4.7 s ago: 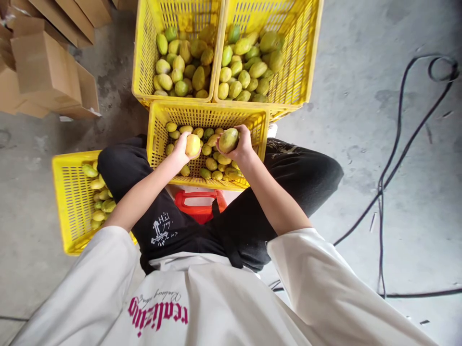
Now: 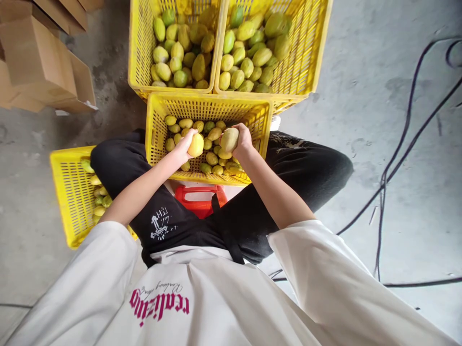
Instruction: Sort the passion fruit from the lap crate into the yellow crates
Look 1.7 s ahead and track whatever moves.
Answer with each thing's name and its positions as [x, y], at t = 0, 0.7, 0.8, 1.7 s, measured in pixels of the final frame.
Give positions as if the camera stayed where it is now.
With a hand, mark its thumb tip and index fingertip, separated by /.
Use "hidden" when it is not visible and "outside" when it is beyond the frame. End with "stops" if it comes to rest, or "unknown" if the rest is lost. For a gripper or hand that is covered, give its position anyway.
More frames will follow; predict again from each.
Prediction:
greenish oval fruit: [230, 139] [224, 138] [225, 137] [226, 130]
left hand: [200, 121]/[195, 133] [190, 115]/[195, 128] [191, 109]/[195, 126] [196, 125]/[192, 128]
right hand: [228, 120]/[228, 125] [215, 116]/[222, 125] [215, 120]/[222, 125] [224, 112]/[226, 121]

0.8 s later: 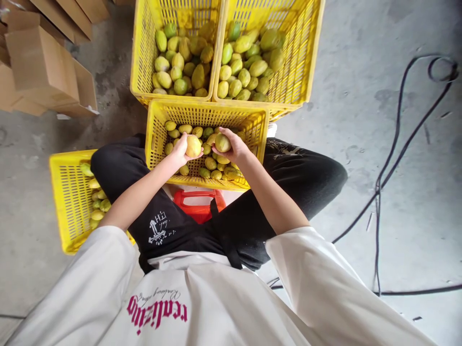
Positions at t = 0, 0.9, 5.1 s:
left hand: [191, 116]/[194, 132] [196, 130]/[192, 134] [199, 127]/[198, 135]
right hand: [214, 127]/[221, 131] [223, 119]/[224, 128] unknown

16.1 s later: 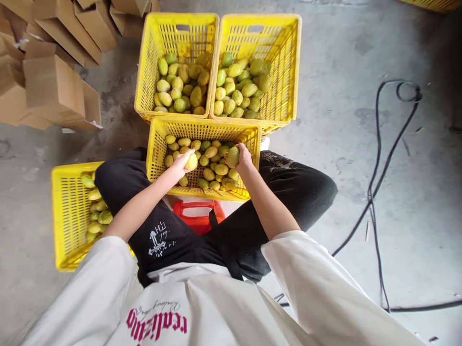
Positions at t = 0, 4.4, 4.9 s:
greenish oval fruit: [232, 157] [214, 157] [215, 155]
left hand: [197, 148]/[191, 152] [189, 136]/[190, 146] [188, 139]/[191, 145]
right hand: [230, 139]/[235, 147] [205, 144]/[214, 145] [204, 149]/[214, 145]

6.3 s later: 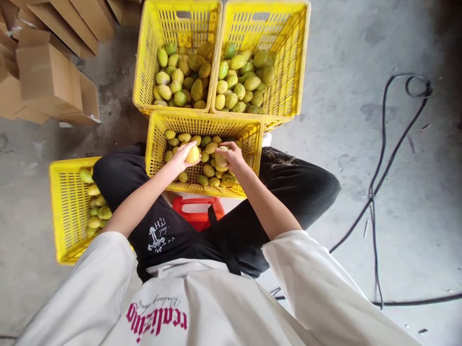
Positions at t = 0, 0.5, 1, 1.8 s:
greenish oval fruit: [222, 156] [221, 149] [220, 147] [219, 145]
right hand: [212, 149]/[221, 146] [215, 143]/[222, 139] [214, 138]/[219, 137] [213, 138]/[219, 134]

